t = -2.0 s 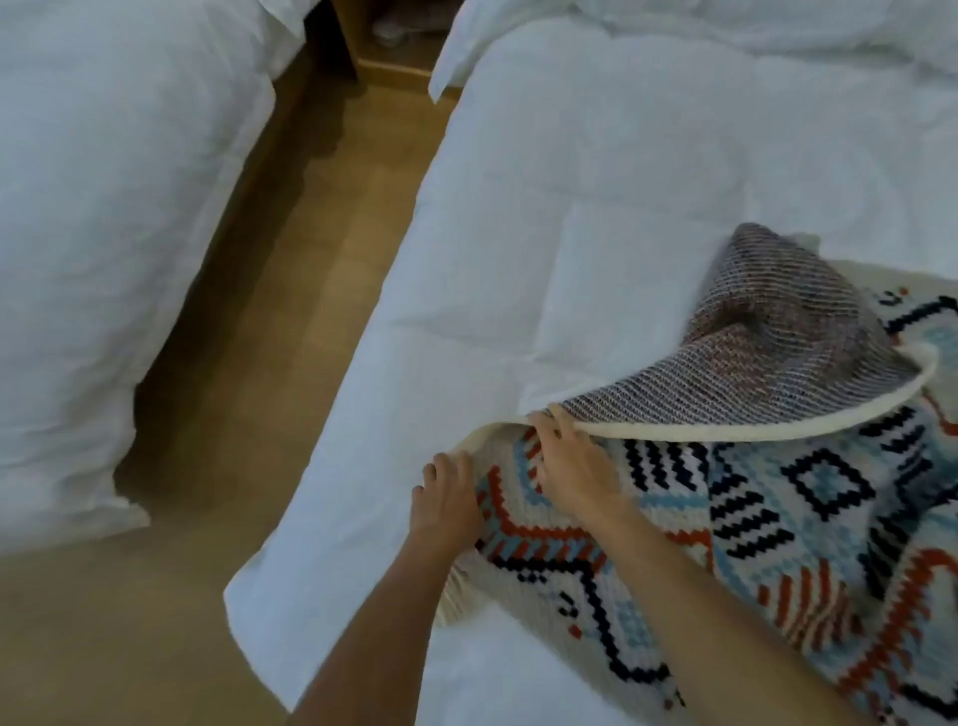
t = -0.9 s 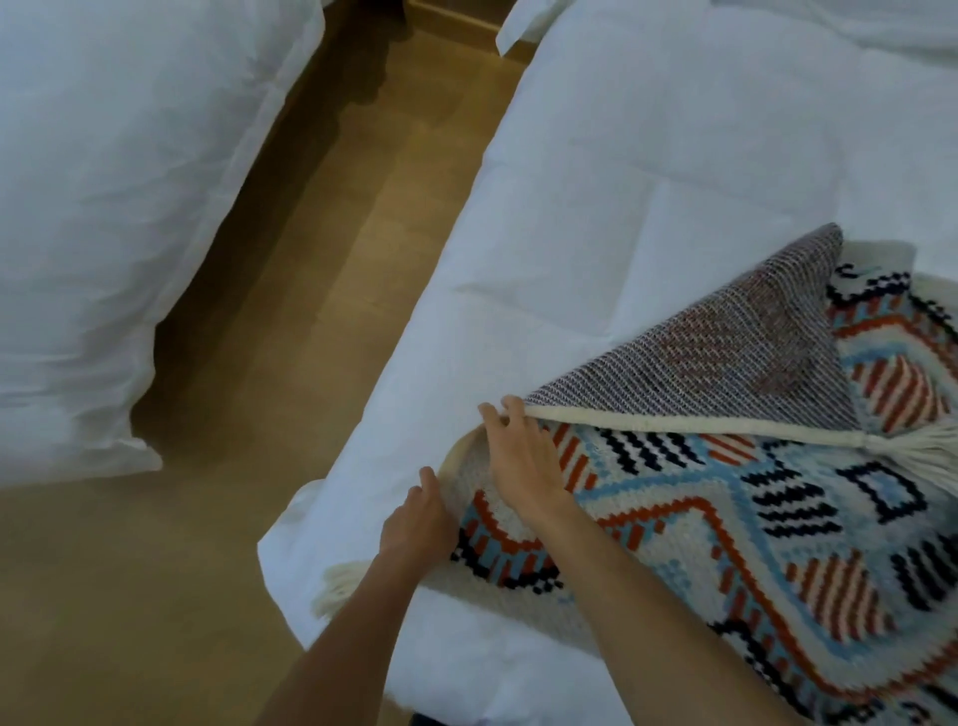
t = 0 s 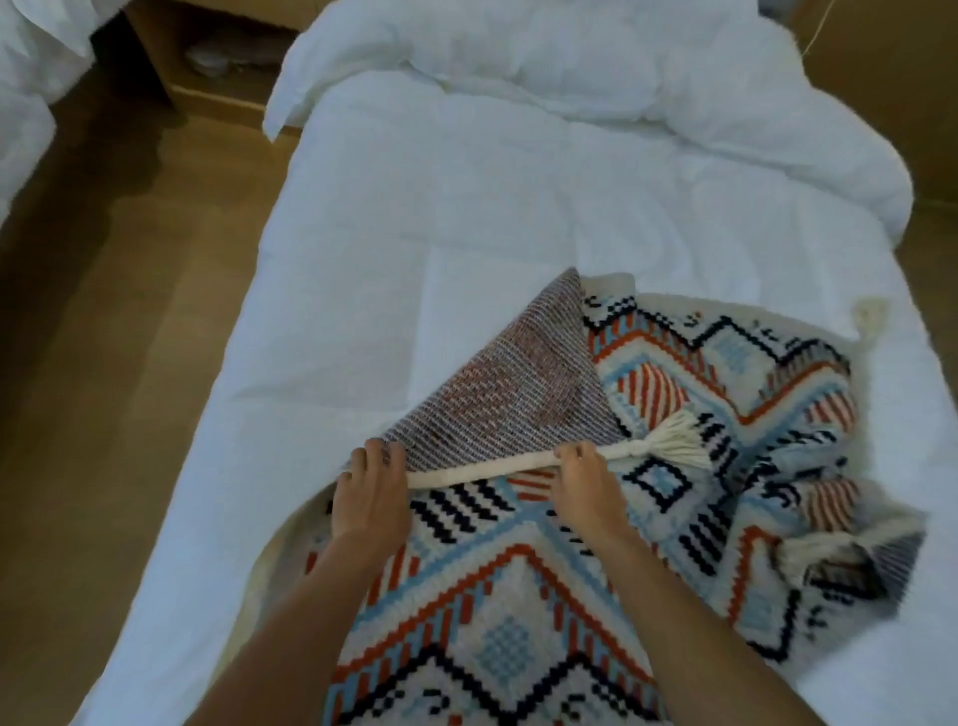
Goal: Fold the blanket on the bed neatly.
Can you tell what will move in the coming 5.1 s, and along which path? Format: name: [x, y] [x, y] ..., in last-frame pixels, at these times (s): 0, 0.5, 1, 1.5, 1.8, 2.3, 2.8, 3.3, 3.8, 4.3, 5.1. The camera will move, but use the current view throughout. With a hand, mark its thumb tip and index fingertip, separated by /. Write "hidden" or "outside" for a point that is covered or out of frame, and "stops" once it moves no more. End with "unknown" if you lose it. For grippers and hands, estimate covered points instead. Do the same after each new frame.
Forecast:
patterned knit blanket with tassels: [599, 501] [574, 503] [598, 457] [592, 427] [563, 420] [558, 429] [538, 467] [538, 467] [549, 461] [549, 463] [597, 469]
left hand: [395, 486]/[394, 442] [488, 458]/[495, 427] [414, 351]/[412, 334] [355, 330]/[345, 318] [366, 352]/[369, 342] [341, 354]/[335, 318] [437, 477]/[442, 439] [608, 548]/[594, 509] [805, 664]/[774, 612] [764, 672]/[756, 631] [877, 712]/[848, 683]
right hand: [557, 468]/[558, 448] [605, 477]/[603, 453] [505, 299]/[494, 284] [414, 293]/[393, 264] [385, 287]/[369, 270] [370, 294]/[369, 257] [566, 448]/[576, 421] [743, 564]/[745, 536] [885, 677]/[843, 621] [879, 663]/[859, 654] outside

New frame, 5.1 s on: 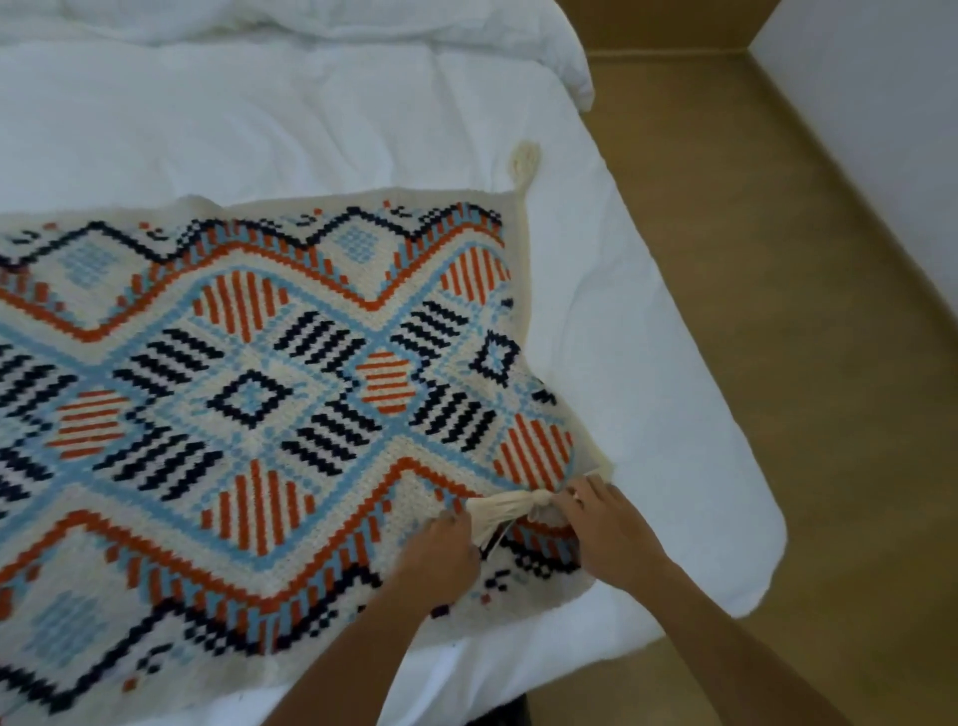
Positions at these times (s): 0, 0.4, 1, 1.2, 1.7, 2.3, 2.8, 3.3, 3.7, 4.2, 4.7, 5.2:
patterned knit blanket with tassels: [232, 404] [250, 401] [298, 388] [285, 394] [312, 386] [284, 387] [269, 379] [289, 357] [274, 372] [257, 392] [257, 392] [275, 391]
left hand: [472, 534]/[466, 517] [519, 419]/[517, 405] [572, 338]/[566, 321] [535, 346]/[514, 321] [574, 316]/[576, 309] [487, 298]/[476, 289] [415, 241]/[410, 191] [431, 211]/[427, 191] [463, 230]/[442, 203] [488, 307]/[471, 276] [517, 434]/[513, 388] [544, 500]/[537, 441]
right hand: [589, 567]/[566, 513] [631, 572]/[614, 549] [591, 438]/[573, 411] [562, 439]/[553, 399] [597, 444]/[591, 415] [553, 262]/[544, 251] [481, 252]/[471, 211] [511, 188]/[505, 175] [475, 216]/[480, 195] [499, 277]/[506, 263] [591, 456]/[591, 411] [682, 529]/[665, 477]

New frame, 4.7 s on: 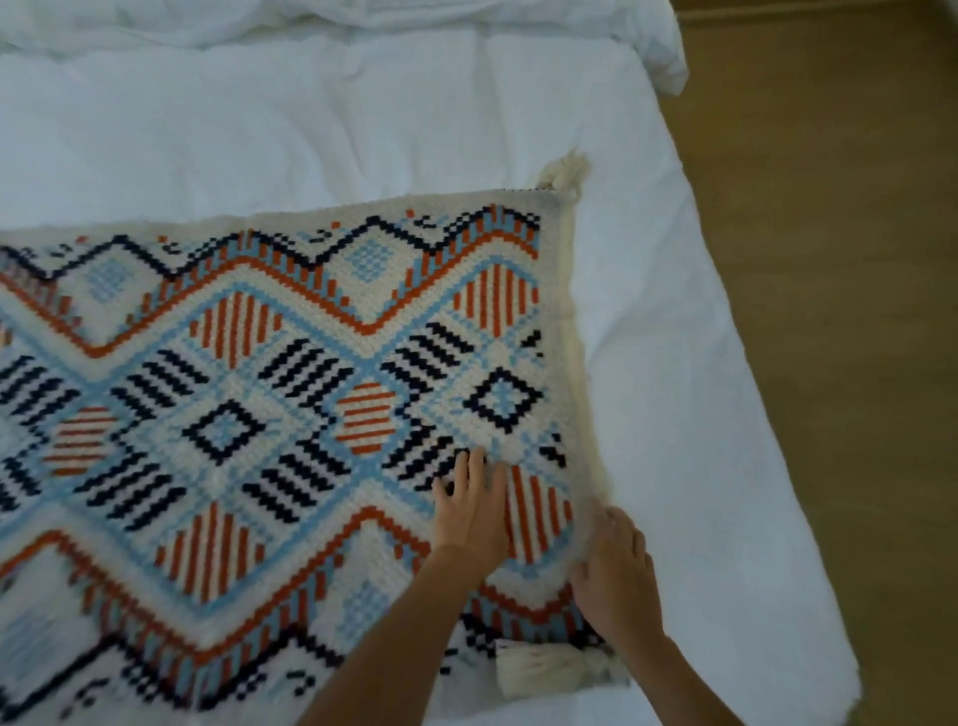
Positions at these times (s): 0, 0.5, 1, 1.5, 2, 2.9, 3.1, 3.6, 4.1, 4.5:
patterned knit blanket with tassels: [222, 431] [223, 443] [223, 440] [214, 441] [153, 459] [118, 477] [99, 474] [57, 474] [53, 459] [66, 468]
left hand: [492, 518]/[498, 459] [507, 609]/[514, 532] [536, 611]/[532, 555] [464, 535]/[482, 493] [244, 540]/[265, 524] [81, 552]/[122, 502] outside/[31, 497] outside outside outside
right hand: [579, 561]/[591, 501] [686, 686]/[676, 608] [620, 658]/[626, 619] [423, 678]/[433, 593] outside/[185, 668] outside/[40, 653] outside outside outside outside

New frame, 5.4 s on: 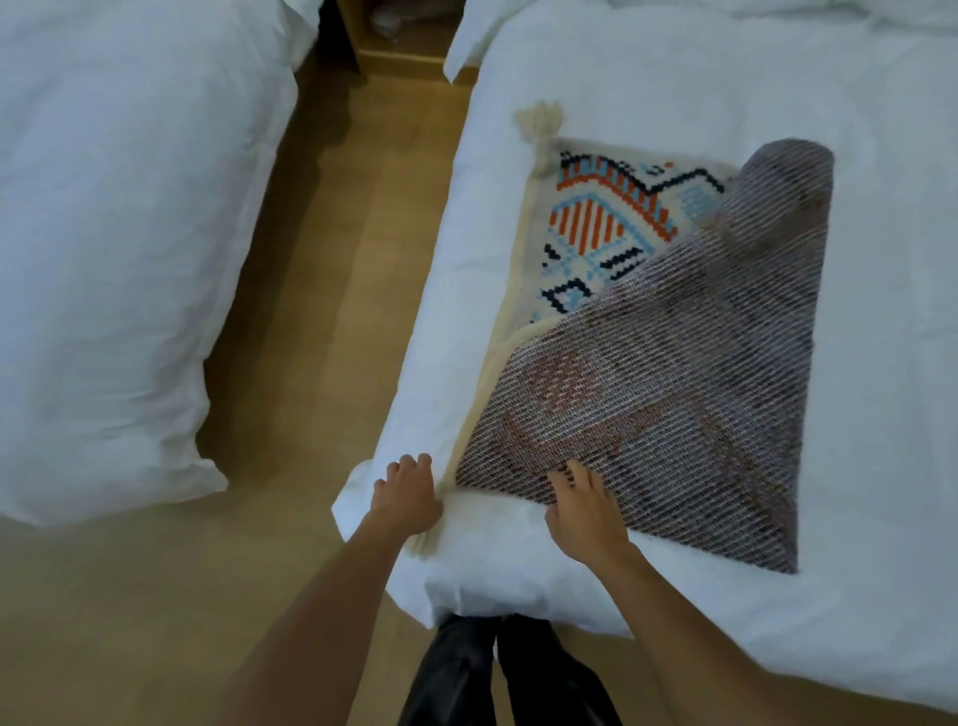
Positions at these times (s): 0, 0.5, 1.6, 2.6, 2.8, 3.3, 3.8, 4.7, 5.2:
patterned knit blanket with tassels: [651, 344] [648, 332] [648, 332] [648, 332] [648, 332] [645, 307] [647, 288] [655, 318] [648, 317]
left hand: [430, 494]/[426, 459] [362, 419]/[359, 391] [374, 194]/[398, 148] [541, 117]/[571, 122] [541, 133]/[565, 139] [545, 141]/[569, 154] [599, 191]/[628, 189] [746, 260]/[778, 276] [768, 236]/[793, 243]
right hand: [552, 497]/[552, 464] [457, 425]/[486, 393] [410, 228]/[465, 231] [546, 173]/[578, 197] [531, 176]/[561, 194] [513, 202]/[532, 196] [567, 233]/[585, 240] [651, 304]/[685, 310] [659, 309]/[695, 335]

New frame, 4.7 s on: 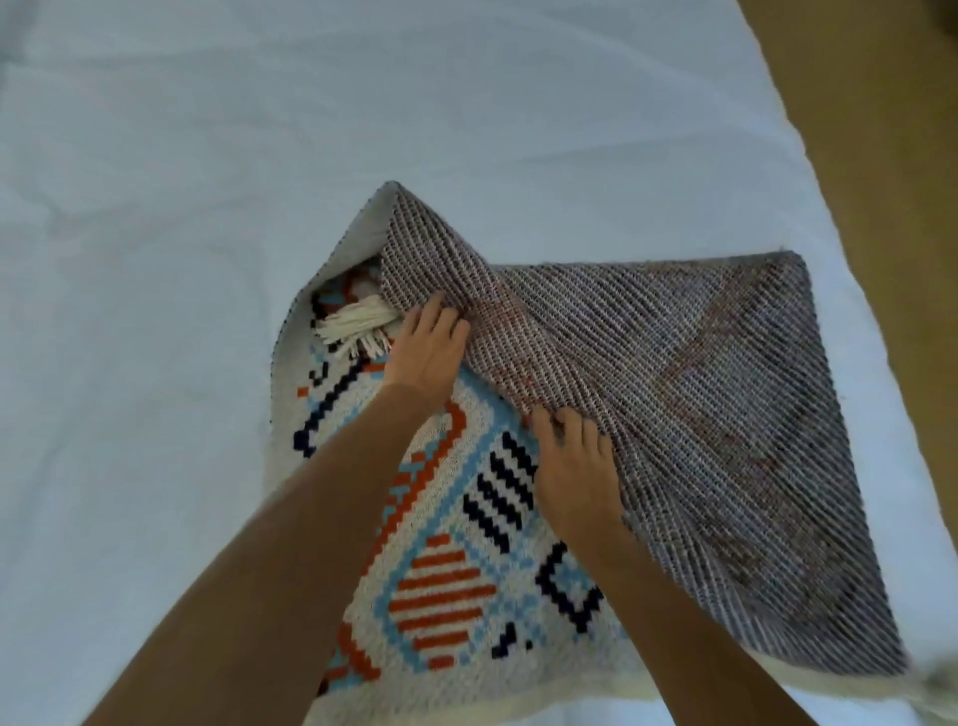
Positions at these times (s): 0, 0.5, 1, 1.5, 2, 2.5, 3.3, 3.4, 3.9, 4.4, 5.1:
patterned knit blanket with tassels: [576, 457] [565, 462] [574, 460] [577, 481] [578, 489] [566, 490] [551, 486] [548, 481] stops
left hand: [446, 354]/[463, 313] [396, 331]/[402, 300] [401, 373]/[407, 346] [306, 559]/[305, 532] [297, 722]/[296, 643] [243, 721]/[254, 680] outside outside/[355, 725] outside [754, 697]/[760, 629] [898, 519]/[881, 469]
right hand: [551, 465]/[548, 418] [540, 446]/[567, 394] [572, 437]/[571, 399] [543, 597]/[533, 564] [497, 690]/[479, 671] [474, 723]/[459, 709] outside/[515, 701] outside/[556, 695] outside/[703, 675] outside/[920, 698] [872, 647]/[860, 613]

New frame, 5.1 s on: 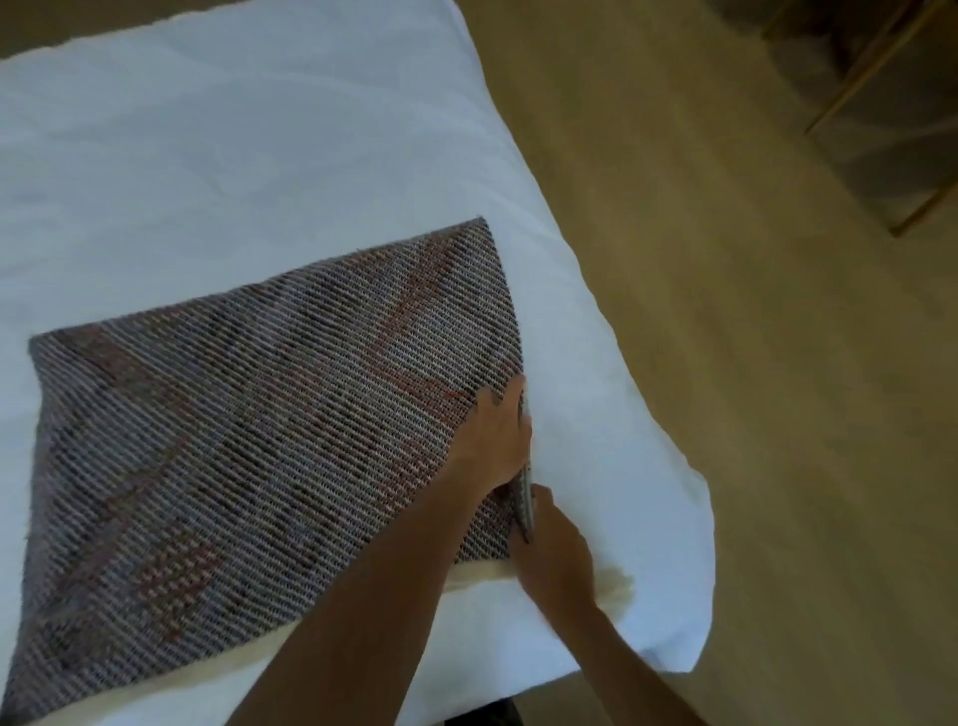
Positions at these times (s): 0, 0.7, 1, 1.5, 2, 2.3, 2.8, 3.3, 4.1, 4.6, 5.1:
patterned knit blanket with tassels: [284, 442] [236, 465] [208, 466] [162, 478] [141, 485] [125, 487] [129, 493] [111, 496] [142, 483] [155, 481] [155, 481]
left hand: [523, 408]/[519, 373] [322, 399]/[328, 345] [176, 443]/[180, 385] [24, 511]/[26, 457] [5, 526]/[10, 476] outside outside outside [24, 697]/[10, 680] [34, 607]/[16, 599] [116, 379]/[104, 339]
right hand: [518, 517]/[522, 494] [311, 579]/[321, 520] [165, 624]/[185, 559] outside/[19, 630] outside/[3, 648] outside outside/[7, 721] [38, 703]/[38, 684] [102, 676]/[117, 638] [207, 566]/[237, 549] [177, 363]/[199, 337]

